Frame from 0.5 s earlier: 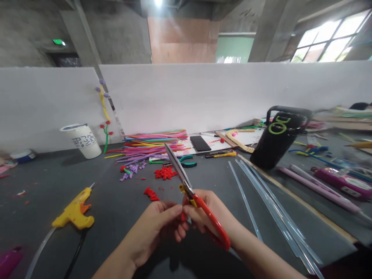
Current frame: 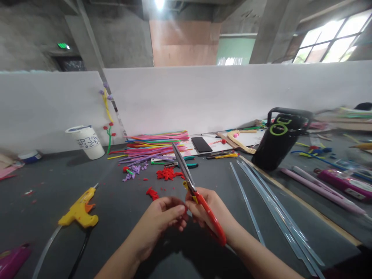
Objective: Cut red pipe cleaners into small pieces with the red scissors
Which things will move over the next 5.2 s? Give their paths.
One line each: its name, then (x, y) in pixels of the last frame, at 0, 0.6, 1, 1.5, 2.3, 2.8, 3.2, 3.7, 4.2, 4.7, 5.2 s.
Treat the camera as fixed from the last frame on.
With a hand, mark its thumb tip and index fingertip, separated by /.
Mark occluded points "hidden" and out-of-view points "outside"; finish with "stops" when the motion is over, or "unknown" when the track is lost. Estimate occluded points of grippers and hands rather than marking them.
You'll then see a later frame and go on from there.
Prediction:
red-handled scissors: (195, 193) (195, 187) (196, 186) (198, 179) (197, 181) (198, 181) (194, 189) (199, 190) (196, 193) stops
small red pipe cleaner piece: (185, 212) (157, 197) (146, 190) hidden hidden hidden hidden hidden hidden hidden hidden
small red pipe cleaner piece: hidden hidden hidden hidden hidden (162, 171) (178, 193) (187, 207) stops
left hand: (185, 206)/(187, 212) (146, 188)/(145, 192) (142, 188)/(146, 190) (166, 180)/(167, 179) (169, 173)/(168, 168) (166, 165)/(166, 164) (181, 196)/(180, 197) (189, 206)/(188, 216) (193, 211)/(191, 211) stops
right hand: (187, 206)/(189, 208) (187, 197)/(194, 203) (187, 197)/(195, 202) (189, 185)/(197, 193) (188, 187)/(195, 194) (189, 187)/(197, 196) (185, 199)/(189, 198) (187, 202)/(190, 207) (195, 210)/(194, 207) (195, 208)/(194, 206) (192, 207)/(194, 206)

